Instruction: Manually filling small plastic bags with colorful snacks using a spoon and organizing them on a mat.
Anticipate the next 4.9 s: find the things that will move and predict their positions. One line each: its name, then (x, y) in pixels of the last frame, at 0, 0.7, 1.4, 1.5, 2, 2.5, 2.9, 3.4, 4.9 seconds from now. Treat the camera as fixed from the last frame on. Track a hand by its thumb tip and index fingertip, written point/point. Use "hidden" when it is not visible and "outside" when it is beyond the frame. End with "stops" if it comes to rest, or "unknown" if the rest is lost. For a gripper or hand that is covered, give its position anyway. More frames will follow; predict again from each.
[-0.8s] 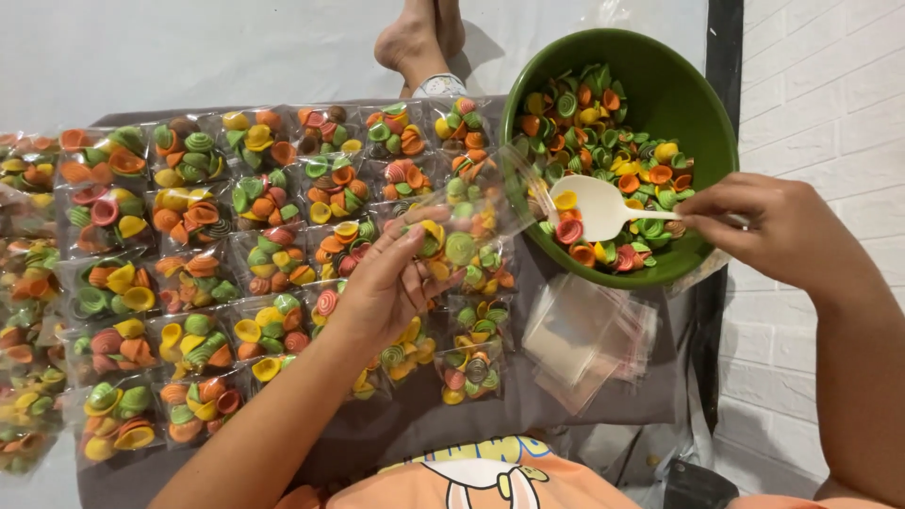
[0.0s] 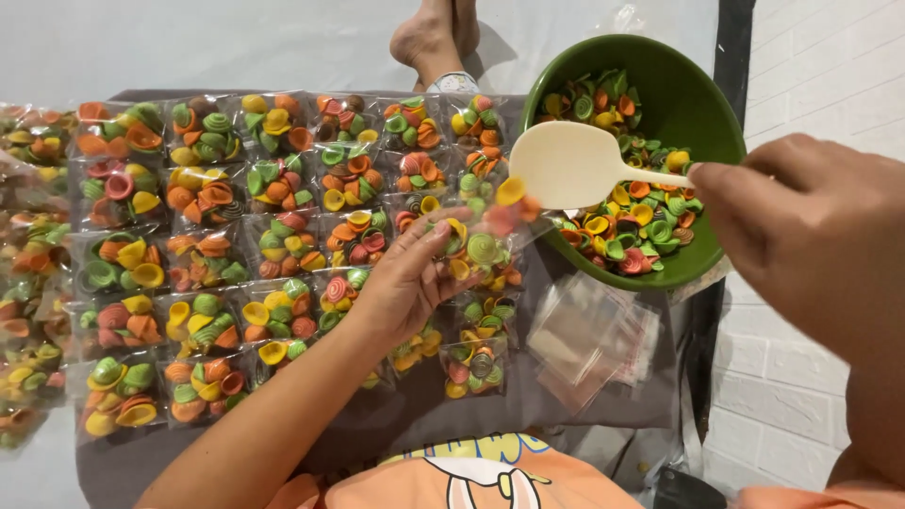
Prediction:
white plastic spoon: (617, 171) (696, 132) (638, 164) (628, 166) (627, 171) (631, 186) (653, 168) (635, 146) (619, 154)
small clear plastic snack bag: (484, 238) (443, 212) (435, 199) (435, 200) (449, 218) (452, 222) (465, 224) (454, 216) (461, 225)
left hand: (443, 230)/(465, 212) (398, 224)/(426, 179) (397, 210)/(420, 181) (402, 212)/(423, 182) (395, 212)/(438, 195) (403, 218)/(439, 203) (419, 225)/(448, 207) (412, 224)/(436, 200) (405, 228)/(432, 211)
right hand: (726, 182)/(712, 169) (785, 164)/(786, 149) (706, 198)/(706, 182) (694, 204)/(693, 184) (688, 197)/(685, 183) (694, 207)/(689, 194) (743, 183)/(736, 169) (738, 174)/(731, 156) (682, 168)/(684, 167)

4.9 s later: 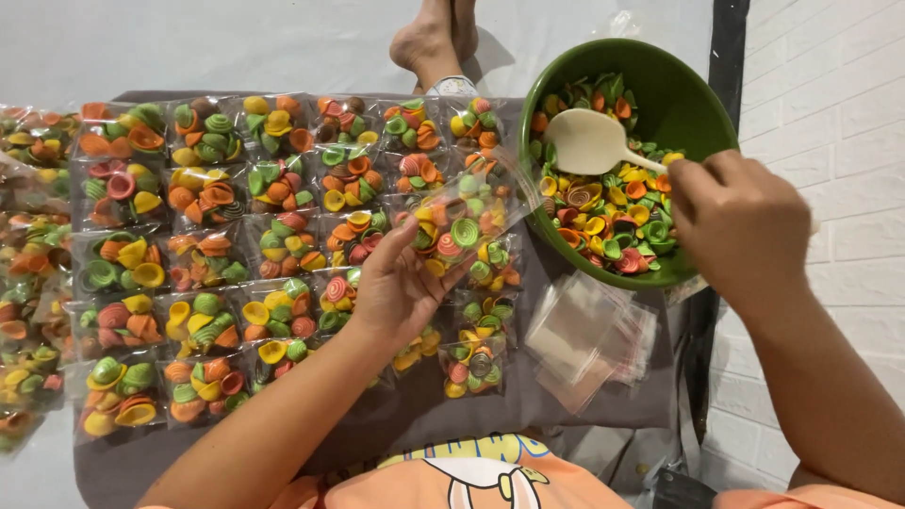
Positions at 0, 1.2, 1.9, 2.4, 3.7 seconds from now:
white plastic spoon: (624, 154) (588, 172) (630, 148) (616, 167) (616, 167)
small clear plastic snack bag: (467, 223) (465, 227) (435, 207) (467, 244) (445, 305)
left hand: (411, 225)/(437, 209) (421, 227)/(448, 212) (402, 224)/(416, 203) (444, 271)/(438, 222) (434, 271)/(434, 263)
right hand: (687, 168)/(688, 168) (689, 185)/(684, 167) (689, 178)/(691, 168) (490, 285)/(496, 240) (474, 274)/(475, 253)

